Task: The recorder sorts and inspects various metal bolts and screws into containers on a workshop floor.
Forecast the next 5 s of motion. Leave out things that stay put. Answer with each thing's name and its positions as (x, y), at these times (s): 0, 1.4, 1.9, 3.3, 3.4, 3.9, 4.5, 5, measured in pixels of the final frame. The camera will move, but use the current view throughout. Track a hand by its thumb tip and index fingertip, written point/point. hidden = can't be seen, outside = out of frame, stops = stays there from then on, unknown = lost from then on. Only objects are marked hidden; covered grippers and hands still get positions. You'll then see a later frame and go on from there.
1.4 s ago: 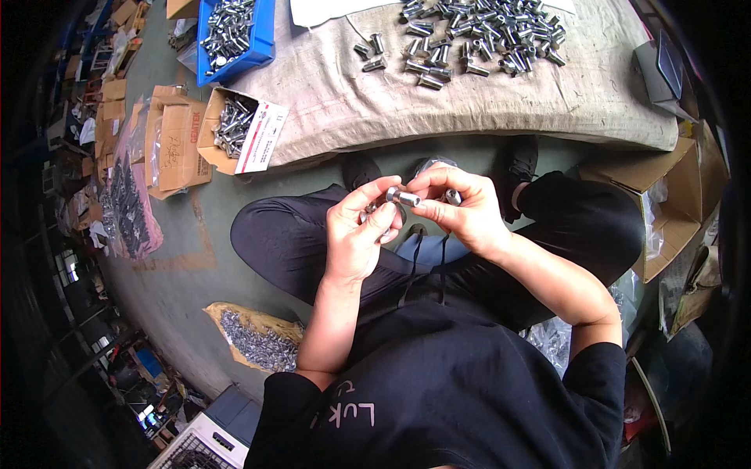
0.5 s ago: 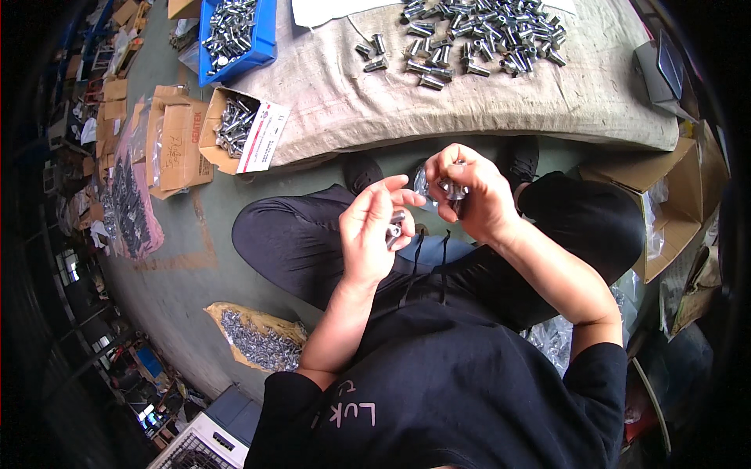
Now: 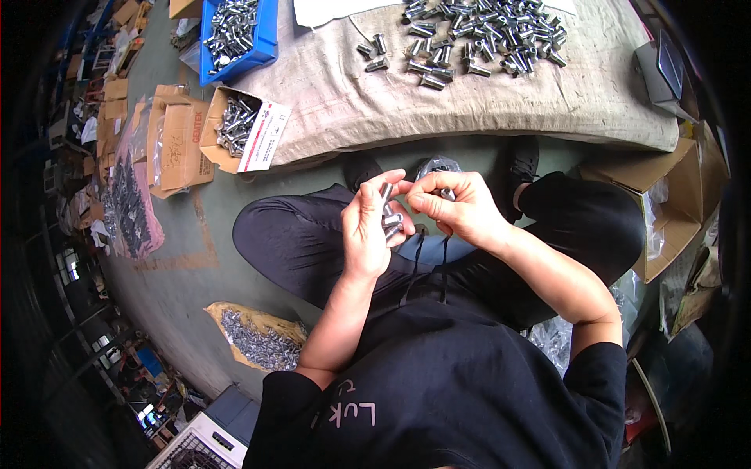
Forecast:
handful of steel bolts: (446, 196) (456, 190) (455, 192) (459, 187) (458, 186) (452, 185) (441, 198) (450, 195)
steel bolt: (385, 193) (408, 191) (344, 154) hidden hidden hidden hidden hidden
left hand: (366, 185)/(399, 174) (401, 206)/(391, 182) (327, 158)/(325, 149) (393, 189)/(404, 178) (397, 193)/(400, 176) (397, 196)/(400, 178) (403, 189)/(403, 165) (394, 190)/(392, 167)
right hand: (413, 200)/(408, 203) (421, 194)/(414, 183) (426, 187)/(417, 180) (423, 193)/(419, 174) (422, 193)/(418, 175) (421, 196)/(415, 177) (416, 205)/(410, 199) (420, 184)/(415, 188)

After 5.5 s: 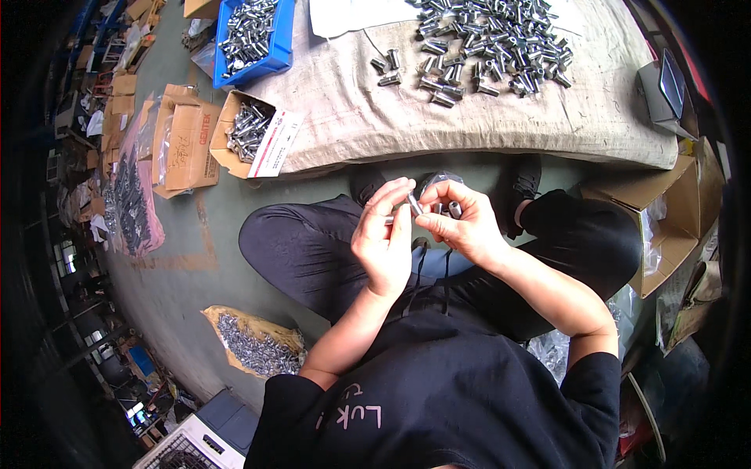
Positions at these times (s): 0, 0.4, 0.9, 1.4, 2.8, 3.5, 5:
handful of steel bolts: (451, 210) (460, 202) (464, 203) (467, 201) (461, 215) (452, 209) (460, 224)
steel bolt: (388, 219) (386, 217) (383, 215) (383, 219) (397, 216) (408, 209) (426, 202)
left hand: (401, 205)/(400, 186) (397, 202)/(404, 190) (405, 207)/(404, 188) (410, 210)/(405, 189) (415, 215)/(412, 180) (405, 220)/(401, 170) (417, 215)/(410, 196)
right hand: (420, 219)/(423, 207) (430, 208)/(427, 195) (431, 207)/(427, 192) (437, 197)/(429, 192) (465, 182)/(455, 197) (424, 214)/(419, 205) (437, 202)/(424, 192)

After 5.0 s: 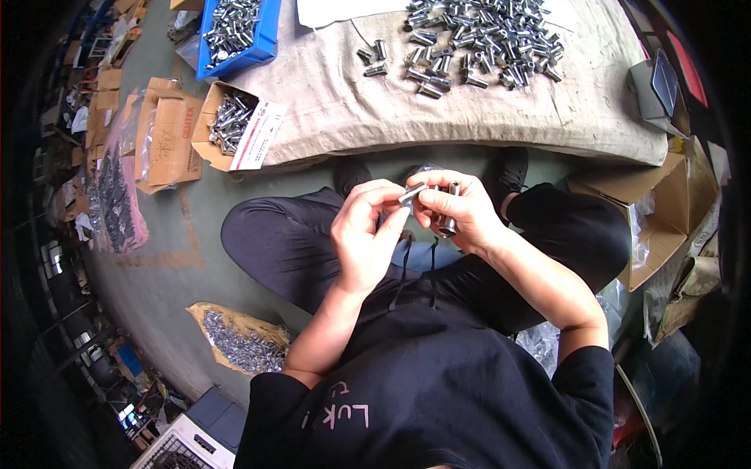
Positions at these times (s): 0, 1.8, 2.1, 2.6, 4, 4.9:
left hand: (403, 207)/(396, 187) (397, 164)/(395, 162) (421, 76)/(378, 28) (516, 76)/(521, 28) (474, 63)/(476, 48) (461, 81)/(453, 60)
right hand: (424, 193)/(411, 183) (456, 200)/(464, 199) (459, 190)/(468, 187) (439, 216)/(439, 210) (439, 203)/(434, 198) (437, 209)/(434, 204)

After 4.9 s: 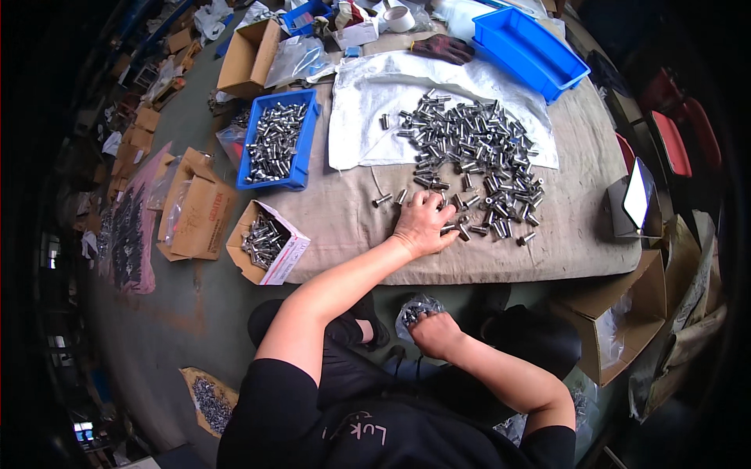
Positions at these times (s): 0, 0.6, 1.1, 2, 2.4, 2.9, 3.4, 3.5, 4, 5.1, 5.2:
handful of steel bolts: hidden (422, 195) (412, 202) (386, 178) (385, 241) (376, 304) (354, 318) (356, 321) (366, 335) stops
left hand: (453, 231)/(448, 213) (430, 203)/(433, 191) (422, 205)/(418, 190) (376, 162)/(387, 162) (373, 216)/(391, 224) (362, 279)/(380, 285) (371, 312)/(372, 304) (375, 317)/(374, 308) (387, 334)/(380, 312) stops
right hand: (423, 335)/(422, 331) (422, 335)/(422, 332) (422, 337)/(421, 334) (422, 336)/(420, 332) (416, 284)/(418, 274) (391, 300)/(391, 290) (379, 317)/(383, 304) (376, 327)/(380, 307) (384, 339)/(386, 321) (381, 339)/(383, 330) (390, 330)/(392, 321)

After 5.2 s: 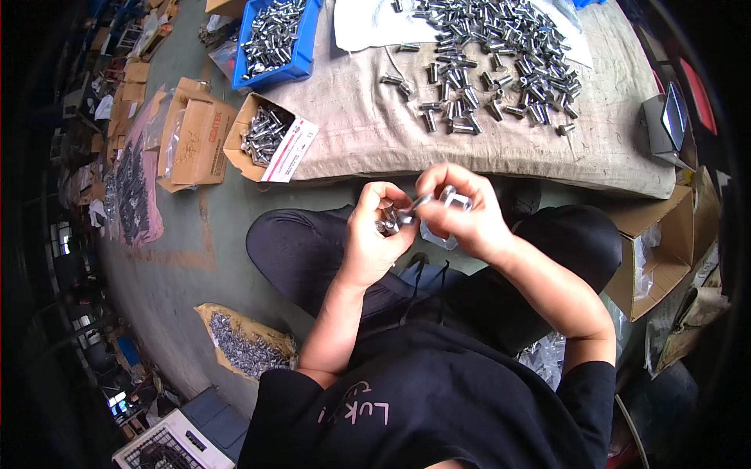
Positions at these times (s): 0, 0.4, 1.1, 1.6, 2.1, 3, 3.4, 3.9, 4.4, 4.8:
handful of steel bolts: (393, 219) (393, 222) (388, 224) (401, 219) (412, 217) (406, 216) (423, 214) (431, 209) (434, 209) (425, 210)
left hand: (419, 223)/(404, 197) (415, 220)/(394, 194) (375, 188)/(385, 186) (375, 184)/(402, 193) (370, 185)/(406, 187) (380, 188)/(396, 189) (383, 186)/(399, 181) (409, 220)/(415, 191) (380, 198)/(380, 175) (387, 183)/(382, 161)
right hand: (425, 209)/(428, 198) (401, 242)/(402, 223) (410, 219)/(412, 213) (416, 224)/(412, 218) (426, 201)/(426, 197) (419, 206)/(413, 191) (419, 202)/(417, 198) (419, 213)/(416, 204) (421, 215)/(420, 206) (410, 223)/(412, 214)

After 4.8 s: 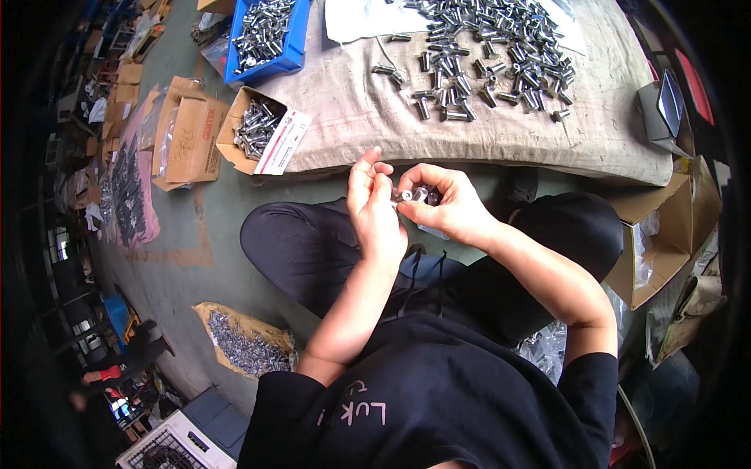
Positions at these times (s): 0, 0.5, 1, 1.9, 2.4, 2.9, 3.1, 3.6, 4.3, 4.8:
handful of steel bolts: (420, 196) (417, 194) (399, 198) (391, 220) (388, 217) (384, 220) (383, 220) (396, 221) (387, 225) (395, 227)
steel bolt: hidden hidden hidden (413, 195) (415, 199) (408, 203) (410, 204) (463, 205) hidden hidden
left hand: (381, 170)/(376, 149) (371, 163)/(413, 151) (391, 164)/(429, 153) (397, 204)/(405, 192) (400, 212)/(403, 186) (397, 214)/(399, 184) (397, 214)/(399, 185) (417, 218)/(416, 186) (370, 191)/(399, 192) (383, 198)/(413, 185)
right hand: (405, 209)/(408, 201) (406, 203)/(405, 188) (405, 202)/(402, 182) (431, 198)/(417, 186) (430, 205)/(421, 191) (430, 209)/(423, 203) (430, 208)/(424, 203) (450, 176)/(443, 186) (434, 195)/(422, 185) (441, 183)/(431, 192)

